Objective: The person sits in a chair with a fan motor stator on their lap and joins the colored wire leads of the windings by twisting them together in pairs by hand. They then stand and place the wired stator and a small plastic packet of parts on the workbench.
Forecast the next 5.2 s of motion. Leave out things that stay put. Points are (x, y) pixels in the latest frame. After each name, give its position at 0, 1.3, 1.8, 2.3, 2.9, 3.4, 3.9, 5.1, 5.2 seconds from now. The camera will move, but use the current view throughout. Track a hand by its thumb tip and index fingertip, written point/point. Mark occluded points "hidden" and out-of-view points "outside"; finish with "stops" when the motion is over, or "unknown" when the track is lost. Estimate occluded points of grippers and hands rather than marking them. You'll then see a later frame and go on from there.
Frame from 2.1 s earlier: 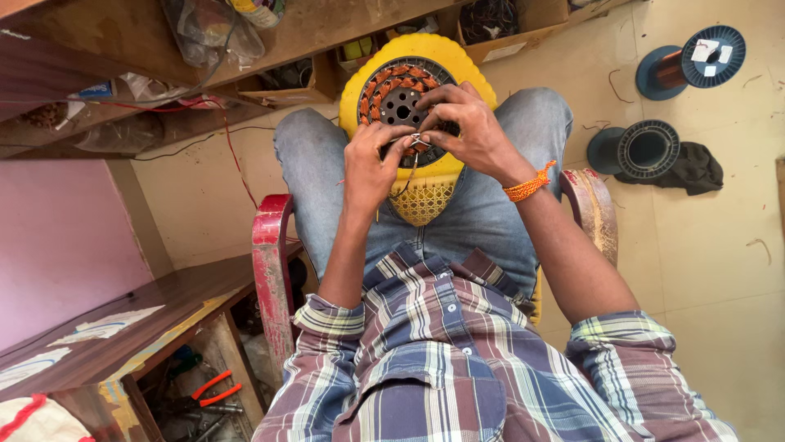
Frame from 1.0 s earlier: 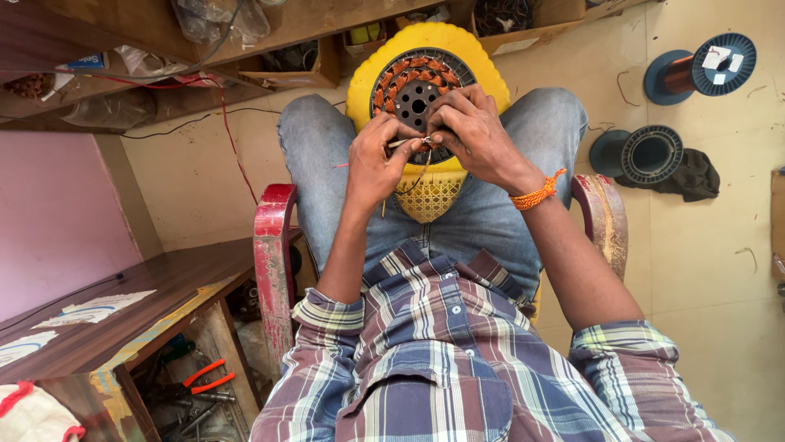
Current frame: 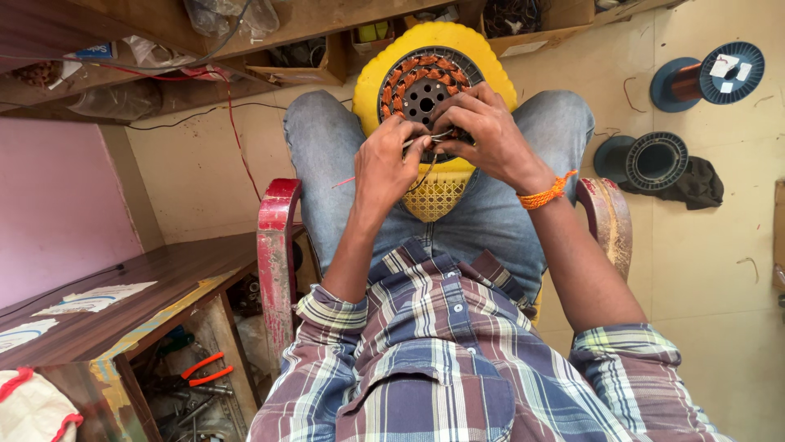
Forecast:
left hand: (425, 138)/(422, 132) (429, 139)/(427, 131) (429, 141)/(428, 134) (431, 142)/(426, 133) (443, 133)/(437, 123) (444, 130)/(435, 126) (447, 131)/(435, 126) (437, 141)/(438, 121) (431, 138)/(434, 122)
right hand: (438, 151)/(440, 130) (456, 131)/(449, 109) (466, 126)/(462, 106) (454, 131)/(449, 119) (467, 114)/(467, 101) (462, 124)/(465, 103) (456, 132)/(461, 106) (454, 135)/(453, 115) (450, 141)/(448, 119)

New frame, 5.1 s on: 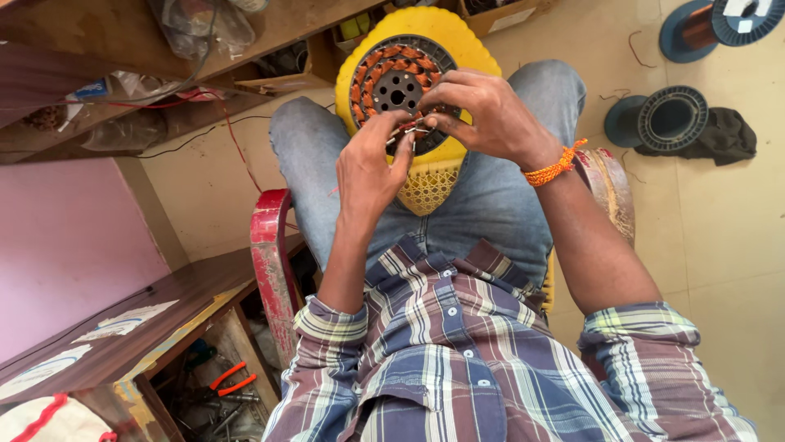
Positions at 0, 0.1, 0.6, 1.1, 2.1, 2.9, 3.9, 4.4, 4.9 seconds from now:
left hand: (411, 134)/(409, 113) (406, 131)/(406, 115) (418, 124)/(418, 97) (409, 117)/(408, 107) (409, 124)/(407, 114) (407, 119)/(403, 111) (406, 122)/(400, 115) (388, 139)/(385, 128) (395, 141)/(388, 130)

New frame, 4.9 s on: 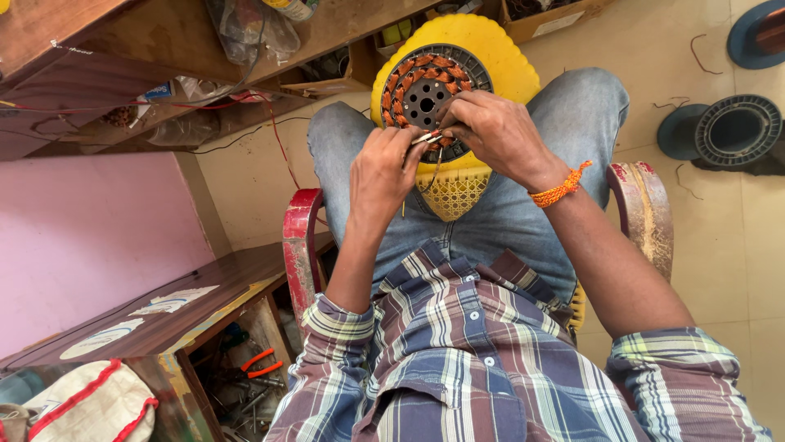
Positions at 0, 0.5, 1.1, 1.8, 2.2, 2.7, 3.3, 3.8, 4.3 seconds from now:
left hand: (422, 147)/(416, 136) (427, 149)/(428, 141) (434, 141)/(428, 134) (427, 138)/(428, 131) (427, 140)/(428, 129) (429, 140)/(430, 130) (427, 140)/(423, 122) (426, 138)/(424, 131) (430, 139)/(425, 118)
right hand: (448, 134)/(452, 123) (447, 140)/(453, 129) (448, 135)/(454, 124) (445, 141)/(443, 126) (446, 137)/(450, 128) (445, 138)/(456, 129) (459, 125)/(451, 103) (479, 94)/(475, 82) (465, 107)/(471, 91)

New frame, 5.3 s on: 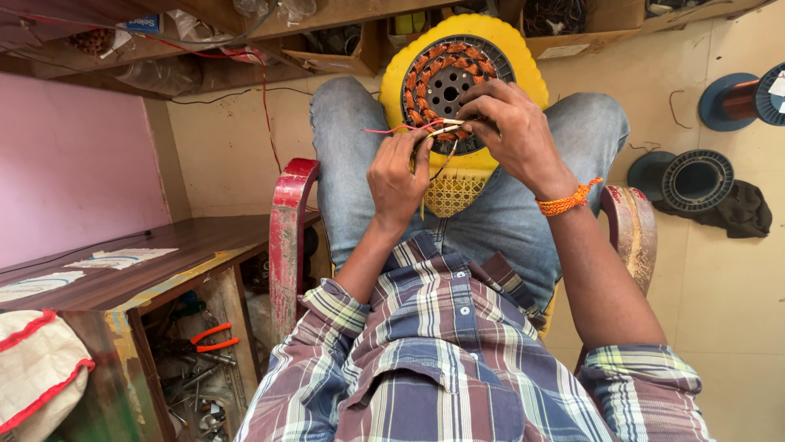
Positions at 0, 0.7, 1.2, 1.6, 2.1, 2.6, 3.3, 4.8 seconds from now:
right hand: (468, 127)/(467, 115) (461, 138)/(460, 121) (461, 132)/(463, 121) (459, 132)/(462, 123) (456, 133)/(456, 123) (447, 134)/(451, 122) (453, 133)/(455, 122) (466, 123)/(456, 116)

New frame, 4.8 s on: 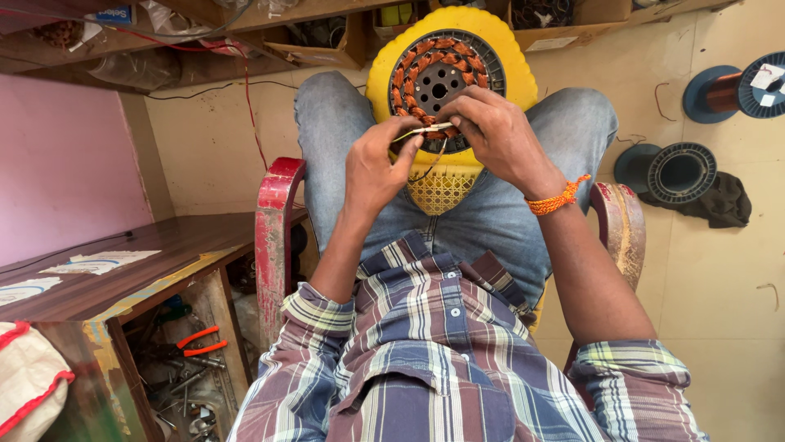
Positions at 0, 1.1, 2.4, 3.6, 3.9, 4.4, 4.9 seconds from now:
left hand: (417, 138)/(416, 124) (417, 140)/(414, 126) (398, 143)/(393, 137) (405, 138)/(399, 130) (420, 135)/(414, 125) (416, 127)/(412, 115) (411, 132)/(411, 122)
right hand: (456, 121)/(445, 114) (449, 126)/(444, 117) (430, 137)/(430, 126) (432, 136)/(433, 124) (435, 134)/(439, 126) (442, 131)/(446, 117) (436, 132)/(438, 122)

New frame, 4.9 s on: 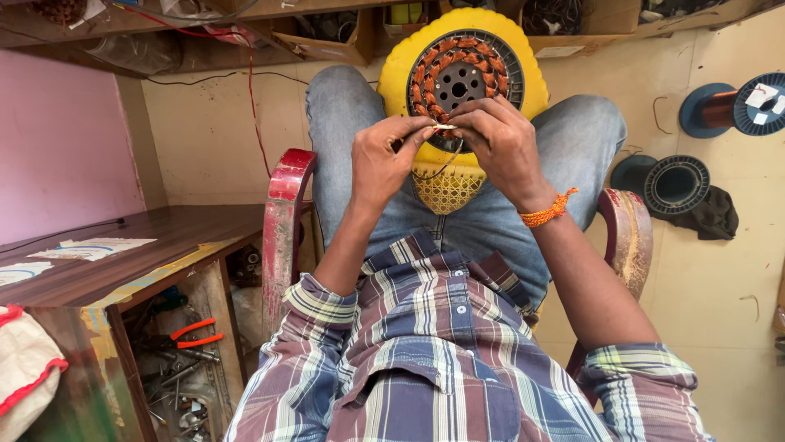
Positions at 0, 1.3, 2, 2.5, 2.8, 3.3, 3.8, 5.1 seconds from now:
small orange-brown wire sleeve: hidden hidden hidden hidden hidden hidden (464, 186) (350, 162)
left hand: (428, 129)/(429, 119) (432, 131)/(428, 120) (270, 148)/(263, 137) outside (273, 133)/(271, 120) (324, 172)/(321, 160) (461, 193)/(474, 181) (348, 171)/(342, 148)
right hand: (453, 131)/(456, 120) (450, 132)/(455, 120) (458, 133)/(459, 121) (554, 46)/(556, 41) outside outside (473, 196)/(495, 151) (399, 152)/(389, 141)

